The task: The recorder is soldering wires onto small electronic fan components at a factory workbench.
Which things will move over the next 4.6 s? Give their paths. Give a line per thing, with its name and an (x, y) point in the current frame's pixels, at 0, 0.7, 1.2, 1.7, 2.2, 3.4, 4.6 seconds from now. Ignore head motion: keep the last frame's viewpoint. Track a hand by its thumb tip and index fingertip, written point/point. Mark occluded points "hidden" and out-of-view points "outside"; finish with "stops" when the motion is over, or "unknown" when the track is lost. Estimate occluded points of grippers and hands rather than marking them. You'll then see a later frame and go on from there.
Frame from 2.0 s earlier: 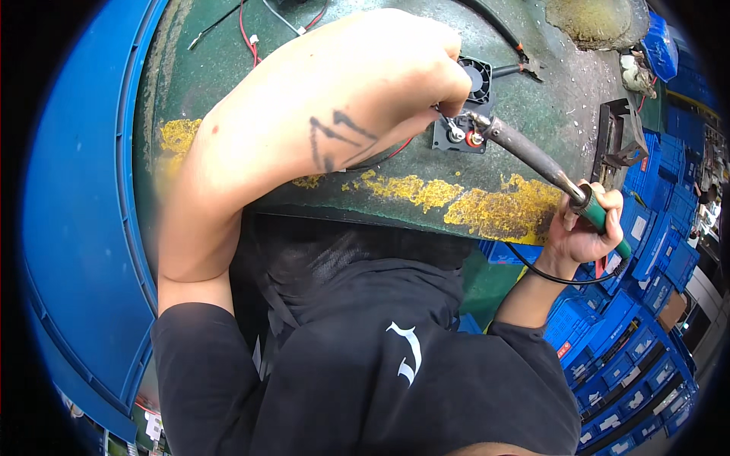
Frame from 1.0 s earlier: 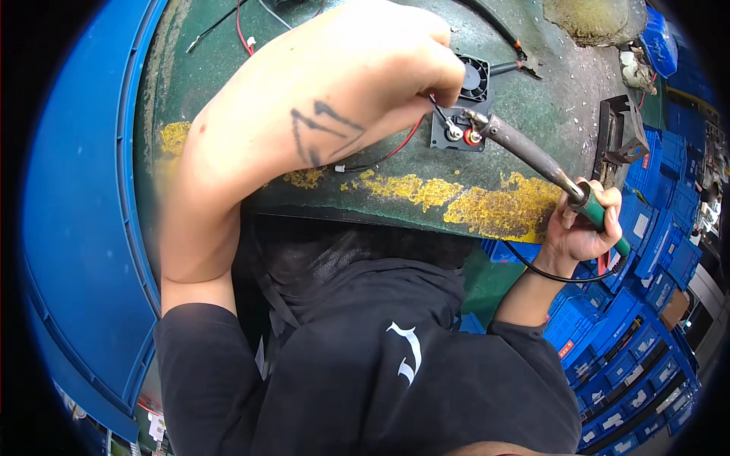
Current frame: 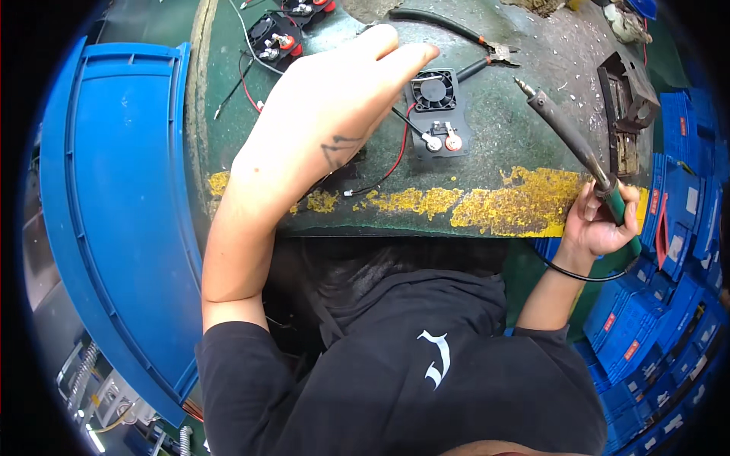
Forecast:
soldering iron with green handle: (578, 149) (573, 147) (566, 147) (562, 151) (562, 155) (575, 136) (564, 152)
black fan assembly with terminals: (438, 112) (430, 114) (404, 96) (220, 3) (243, 13) (247, 6) (247, 6)
black fan assembly with terminals: (342, 178) (342, 178) (342, 178) (342, 178) (342, 178) (350, 136) (449, 92)
silver solder wire: (255, 57) (242, 51) (222, 22) hidden hidden (317, 162) (434, 90)
left hand: (388, 92)/(430, 51) (413, 115)/(411, 63) (368, 103)/(375, 39) (207, 8)/(197, 0) (231, 18)/(221, 8) (327, 161)/(358, 104) (401, 103)/(411, 88)
right hand: (637, 209)/(623, 189) (629, 206)/(616, 186) (622, 204)/(610, 184) (619, 202)/(606, 186) (617, 207)/(607, 189) (617, 177)/(604, 160) (633, 187)/(615, 175)

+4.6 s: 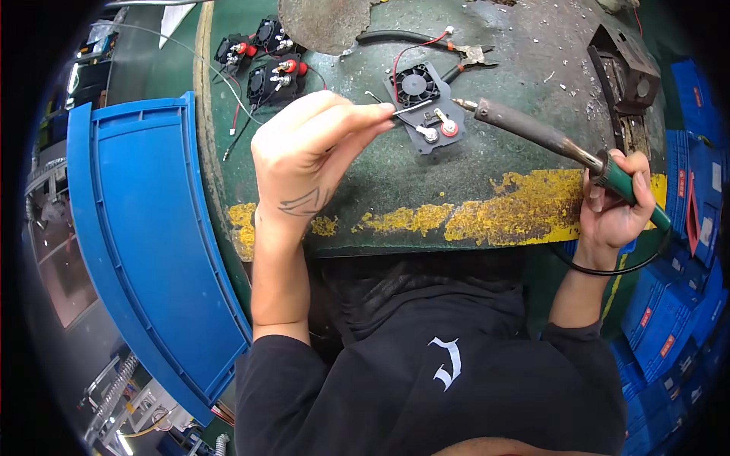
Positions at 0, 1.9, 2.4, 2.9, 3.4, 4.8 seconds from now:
silver solder wire: (405, 109) (412, 125) stops
left hand: (377, 127)/(380, 113) (387, 143)/(392, 124) (384, 139)/(391, 122) (388, 139)/(394, 122) stops
right hand: (644, 177)/(623, 165) (646, 154)/(624, 146) stops

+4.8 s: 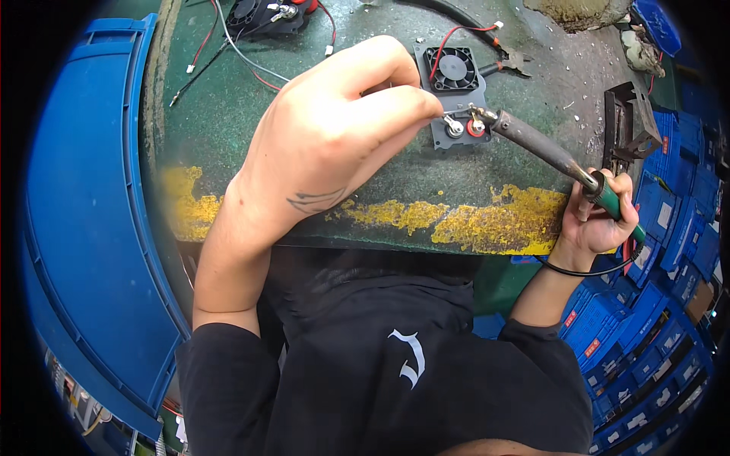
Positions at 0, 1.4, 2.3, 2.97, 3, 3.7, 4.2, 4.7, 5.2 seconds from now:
silver solder wire: (447, 112) (418, 78) (444, 110) (447, 108) (446, 108) (436, 93) (435, 97) stops
left hand: (406, 119)/(430, 104) (392, 80)/(417, 69) (398, 113)/(429, 102) (404, 111)/(432, 101) (404, 112)/(431, 101) (396, 92)/(426, 82) (398, 95)/(425, 86) (399, 96)/(427, 87) (398, 101)/(426, 92)

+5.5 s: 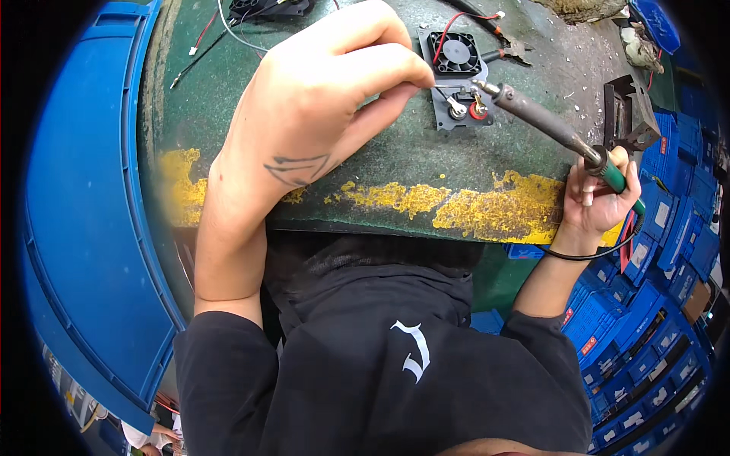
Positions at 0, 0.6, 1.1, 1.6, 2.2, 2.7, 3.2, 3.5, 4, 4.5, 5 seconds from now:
soldering iron with green handle: (566, 137) (588, 115) (575, 115) (574, 116) (572, 115) (572, 114) (573, 115) (574, 116) (573, 116) (573, 114) (594, 93)
silver solder wire: (440, 87) (436, 83) (439, 88) (446, 92) (446, 87) (447, 90) (441, 80) (445, 83) (448, 89) (386, 53) (404, 94)
left hand: (406, 88)/(434, 76) (390, 82)/(413, 68) (404, 83)/(424, 68) (420, 90)/(440, 76) (426, 87)/(444, 73) (429, 83)/(444, 69) (426, 85)/(436, 68) (427, 88)/(442, 71) (413, 99)/(440, 82) (384, 57)/outside (423, 92)/(457, 30)
right hand: (634, 166)/(614, 168) (666, 134)/(648, 133) (656, 133)/(635, 130) (653, 131)/(633, 128) (652, 131)/(632, 128) (652, 129)/(633, 129) (654, 131)/(636, 135) (654, 133)/(635, 134) (652, 131)/(632, 129) (649, 128)/(632, 130) (657, 134)/(639, 128)

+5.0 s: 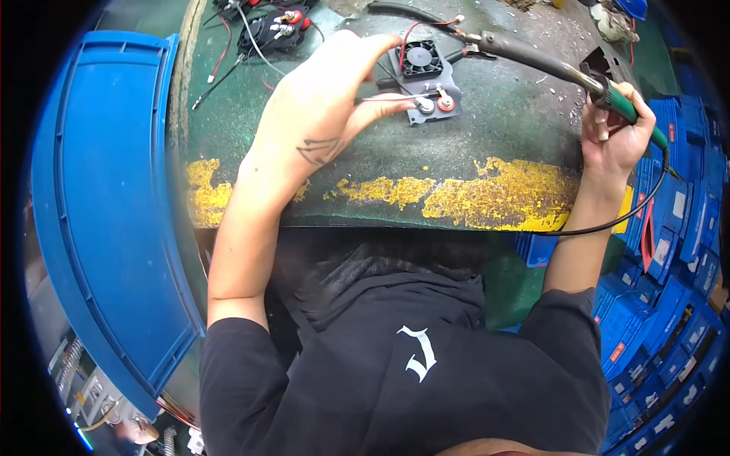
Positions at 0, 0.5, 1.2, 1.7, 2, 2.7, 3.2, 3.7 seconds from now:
soldering iron with green handle: (565, 72) (573, 65) (581, 68) (594, 71) (589, 65) (585, 73) (584, 77) (587, 79)
black fan assembly with terminals: (425, 80) (425, 80) (422, 73) (423, 76) (419, 77) outside outside outside
silver solder wire: (376, 99) (248, 112) (257, 75) stops
left hand: (395, 97)/(410, 37) (370, 128)/(343, 57) (404, 129)/(394, 15) (415, 136)/(404, 9) (417, 126)/outside (287, 1)/outside outside outside
right hand: (636, 96)/(615, 94) (638, 97)/(608, 77) (639, 102)/(615, 85) (650, 115)/(629, 94) (651, 113)/(631, 93) (650, 116)/(630, 100) (653, 127)/(636, 110) (652, 126)/(633, 110)

